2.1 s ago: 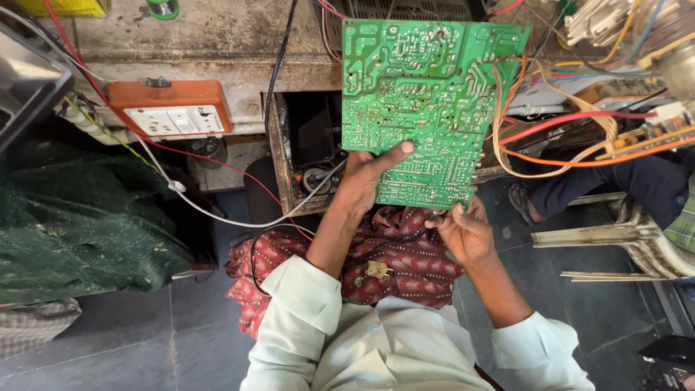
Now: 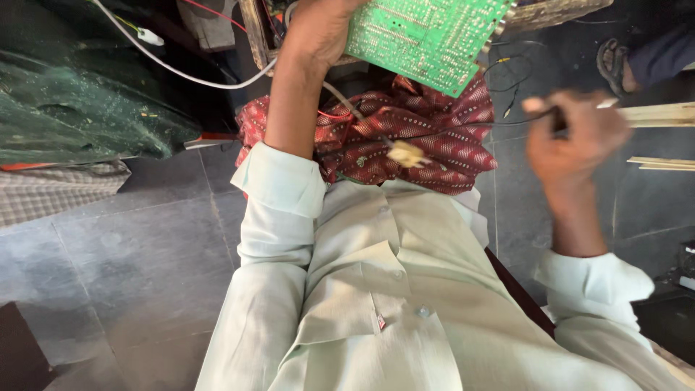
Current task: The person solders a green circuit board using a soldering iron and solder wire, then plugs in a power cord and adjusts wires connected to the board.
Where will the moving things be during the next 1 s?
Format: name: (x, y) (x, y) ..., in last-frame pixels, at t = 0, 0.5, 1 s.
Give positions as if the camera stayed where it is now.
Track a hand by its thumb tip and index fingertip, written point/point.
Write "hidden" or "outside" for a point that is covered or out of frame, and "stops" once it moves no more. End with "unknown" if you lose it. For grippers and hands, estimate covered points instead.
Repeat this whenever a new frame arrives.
green circuit board: hidden (426, 6) outside
black cord with beige plug: (406, 154) (453, 153) (443, 152)
right hand: (536, 103)/(548, 106) (506, 130)/(494, 116) (332, 152)/(329, 143)

